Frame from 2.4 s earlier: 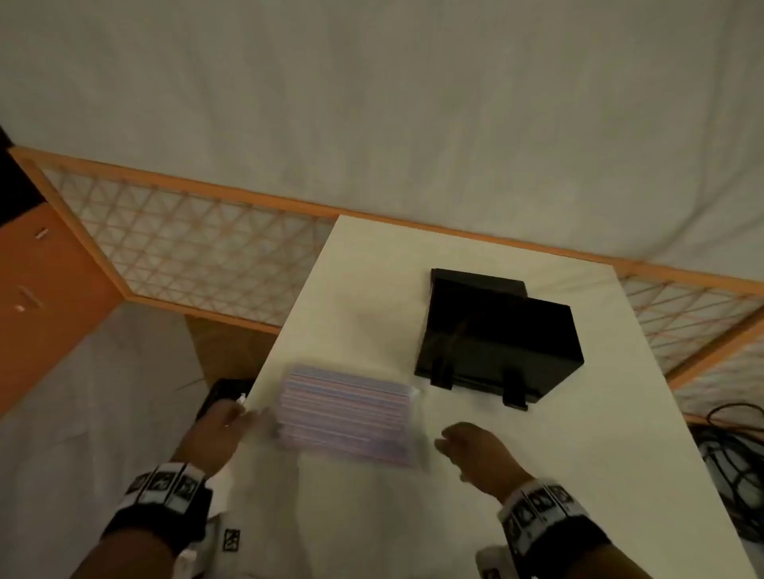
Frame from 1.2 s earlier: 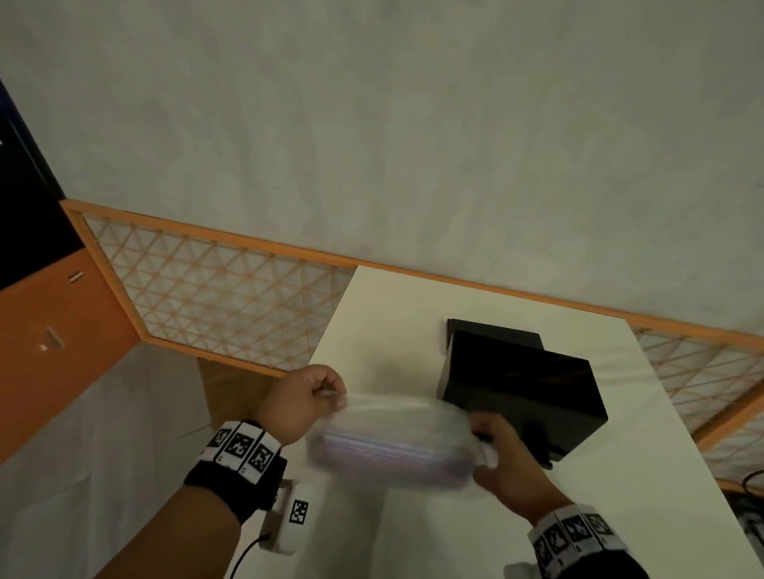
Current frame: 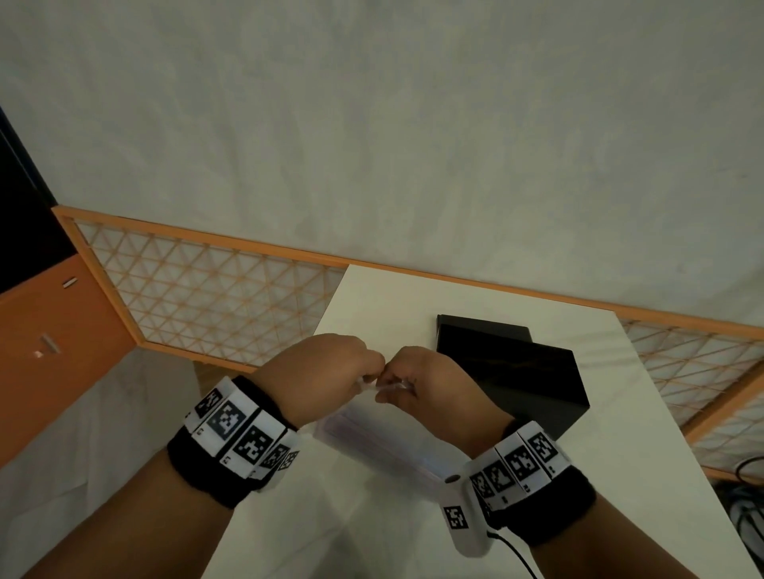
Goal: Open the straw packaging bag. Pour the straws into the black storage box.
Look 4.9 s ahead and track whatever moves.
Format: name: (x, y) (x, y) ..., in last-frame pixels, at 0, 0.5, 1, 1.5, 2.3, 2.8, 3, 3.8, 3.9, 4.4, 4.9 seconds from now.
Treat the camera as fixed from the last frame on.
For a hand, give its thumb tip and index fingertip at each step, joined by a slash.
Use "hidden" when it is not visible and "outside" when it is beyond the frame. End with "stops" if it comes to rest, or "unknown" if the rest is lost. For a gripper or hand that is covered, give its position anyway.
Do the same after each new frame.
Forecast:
clear plastic bag: (388, 439) (390, 434) (330, 390) (370, 416) (396, 418) (390, 405) (391, 398) (395, 421) (393, 416) (388, 422) (426, 325)
bunch of pink and purple straws: (382, 446) (375, 452) (306, 412) (373, 437) (396, 438) (390, 413) (391, 398) (392, 425) (393, 416) (385, 436) (423, 336)
black storage box: (519, 380) (519, 380) (519, 380) (519, 380) (519, 380) (519, 380) (519, 380) (519, 380) (519, 380) (519, 380) (508, 396)
left hand: (369, 371)/(372, 373) (333, 363)/(327, 370) (282, 344)/(270, 342) (304, 355)/(299, 356) (313, 378)/(317, 387) (308, 366)/(314, 366) (325, 366)/(328, 366) (324, 384)/(341, 377) (320, 393)/(342, 375) (316, 371)/(341, 371) (334, 294)/(355, 278)
right hand: (376, 393)/(376, 384) (415, 388)/(417, 388) (505, 391)/(509, 403) (397, 392)/(425, 405) (483, 389)/(476, 394) (457, 379)/(470, 381) (462, 392)/(478, 385) (465, 414)/(444, 416) (467, 414)/(443, 402) (472, 418)/(462, 408) (507, 394)/(502, 392)

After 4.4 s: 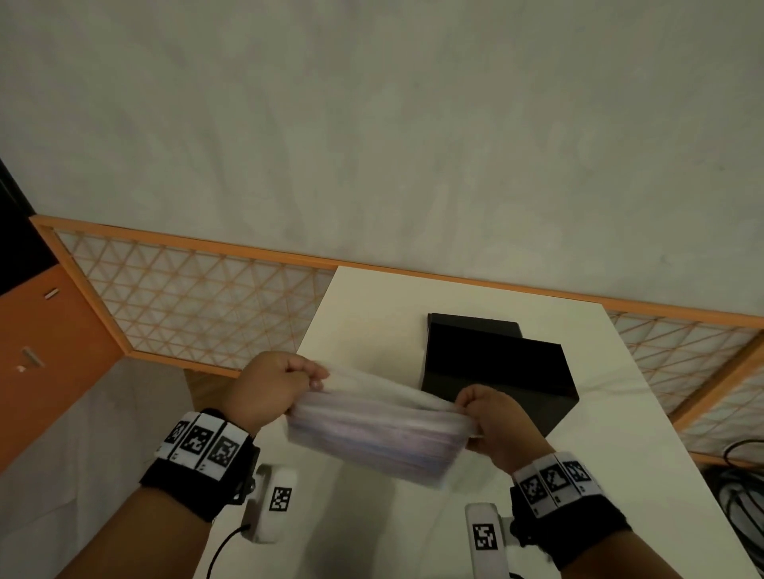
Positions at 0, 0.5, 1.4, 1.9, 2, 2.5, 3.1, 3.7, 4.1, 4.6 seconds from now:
clear plastic bag: (380, 424) (414, 325) (504, 334) (490, 341) (488, 344) (482, 360) stops
bunch of pink and purple straws: (377, 438) (411, 337) (505, 322) (490, 334) (488, 337) (483, 353) (491, 357) (489, 360) (487, 363) (487, 366)
black storage box: (501, 375) (502, 394) (512, 429) stops
left hand: (305, 376)/(330, 375) (321, 298)/(341, 280) (420, 336)/(427, 328) (439, 354)/(434, 337) (436, 360)/(428, 337) (429, 368)/(421, 336) (443, 365)/(436, 339) (452, 351)/(441, 323) (436, 372)/(438, 337) (437, 365)/(441, 335)
right hand: (464, 416)/(453, 407) (498, 391)/(493, 389) (568, 322)/(543, 323) (548, 344)/(543, 316) (545, 347)/(544, 318) (525, 371)/(539, 338) (534, 370)/(544, 335) (533, 353)/(537, 337) (535, 349)/(541, 333) (529, 362)/(534, 355)

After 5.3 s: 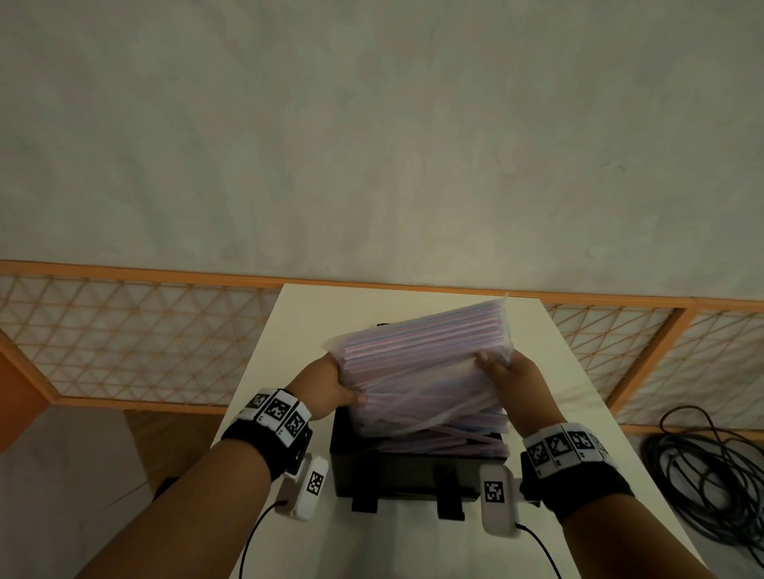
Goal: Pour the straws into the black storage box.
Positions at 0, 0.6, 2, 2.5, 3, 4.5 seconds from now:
clear plastic bag: (424, 370) (421, 380) (419, 377) (423, 374) (430, 369) (413, 337)
bunch of pink and purple straws: (424, 377) (422, 385) (419, 409) (425, 410) (427, 414) (417, 421)
left hand: (366, 399)/(365, 362) (379, 378)/(376, 342) (342, 328)/(353, 327) (370, 401)/(366, 380) (368, 411)/(369, 386) (372, 338)/(380, 336)
right hand: (479, 352)/(477, 364) (466, 378)/(471, 374) (505, 330)/(496, 339) (524, 324)/(510, 330) (489, 353)/(483, 364) (456, 329)/(466, 347)

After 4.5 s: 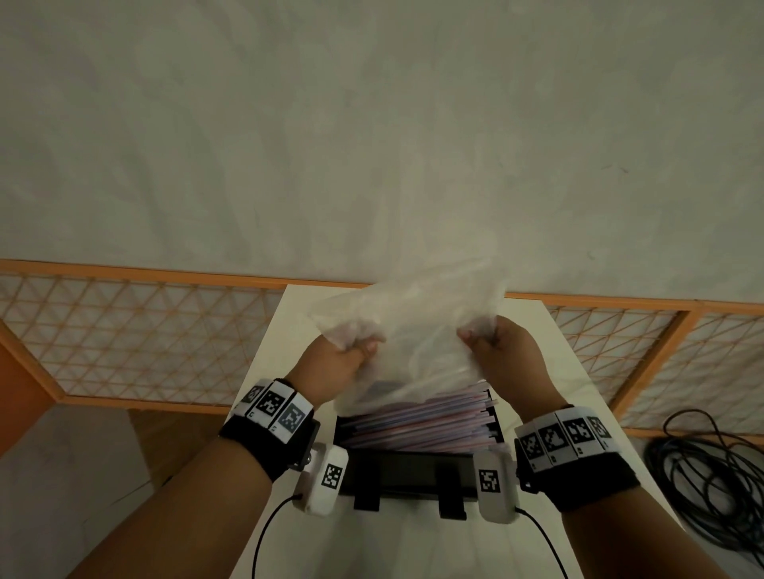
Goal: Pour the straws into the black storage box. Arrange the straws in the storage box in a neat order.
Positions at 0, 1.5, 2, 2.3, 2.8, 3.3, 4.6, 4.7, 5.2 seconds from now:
bunch of pink and purple straws: (418, 423) (418, 423) (442, 412) (446, 407) (443, 407) (440, 400) (440, 395) (442, 395) (446, 402)
left hand: (375, 337)/(383, 335) (348, 360)/(342, 347) (405, 447)/(405, 411) unknown
right hand: (459, 328)/(468, 347) (503, 396)/(508, 412) (432, 448)/(424, 444) (428, 456)/(425, 441) (413, 465)/(419, 464) (405, 477)/(414, 465) (403, 484)/(413, 468) (405, 473)/(416, 467) (387, 441)/(382, 429)

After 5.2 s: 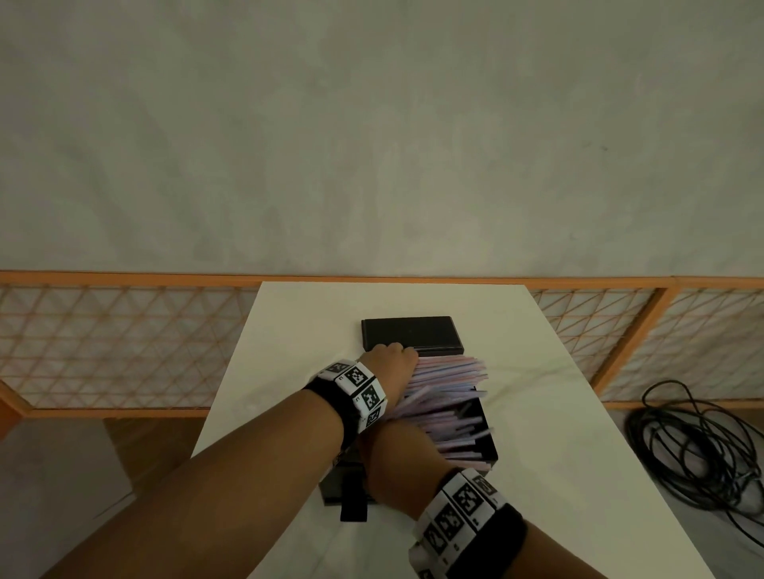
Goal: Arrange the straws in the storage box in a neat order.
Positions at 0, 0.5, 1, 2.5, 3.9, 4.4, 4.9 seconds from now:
bunch of pink and purple straws: (432, 404) (434, 396) (429, 404) (436, 408) (421, 413) (416, 408) (420, 398)
black storage box: (388, 466) (388, 466) (388, 466) (388, 466) (412, 441) (403, 445) (399, 441)
left hand: (402, 386)/(404, 363) (406, 401)/(406, 367) (394, 402)/(395, 374) (393, 407)/(403, 382) (397, 383)/(402, 377) (398, 384)/(395, 371) (387, 385)/(387, 375)
right hand: (371, 453)/(366, 439) (396, 477)/(398, 480) (388, 526)/(393, 487) (380, 460)/(371, 435) (395, 489)/(390, 462) (398, 462)/(393, 460) (389, 485)/(391, 460)

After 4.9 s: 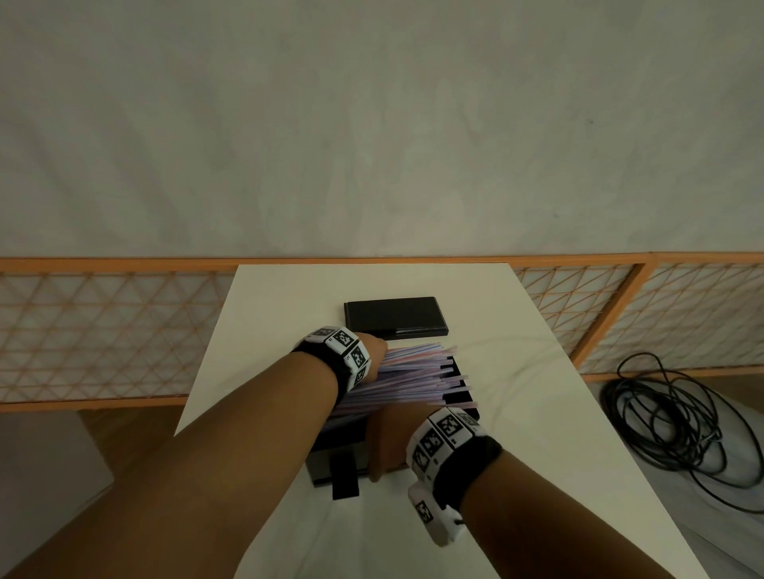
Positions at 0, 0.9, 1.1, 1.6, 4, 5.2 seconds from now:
bunch of pink and purple straws: (406, 382) (404, 391) (403, 394) (398, 389) (428, 408) (396, 352)
black storage box: (384, 430) (395, 432) (389, 436) (384, 441) (396, 443) (387, 439)
left hand: (371, 370)/(372, 359) (384, 368)/(384, 361) (380, 369)/(379, 361) (377, 370)/(377, 365) (401, 403)/(404, 406) (393, 372)/(398, 353)
right hand: (375, 471)/(377, 445) (401, 446)/(393, 446) (399, 474)/(383, 451) (369, 462)/(375, 416) (479, 399)/(476, 398) (396, 422)/(392, 420)

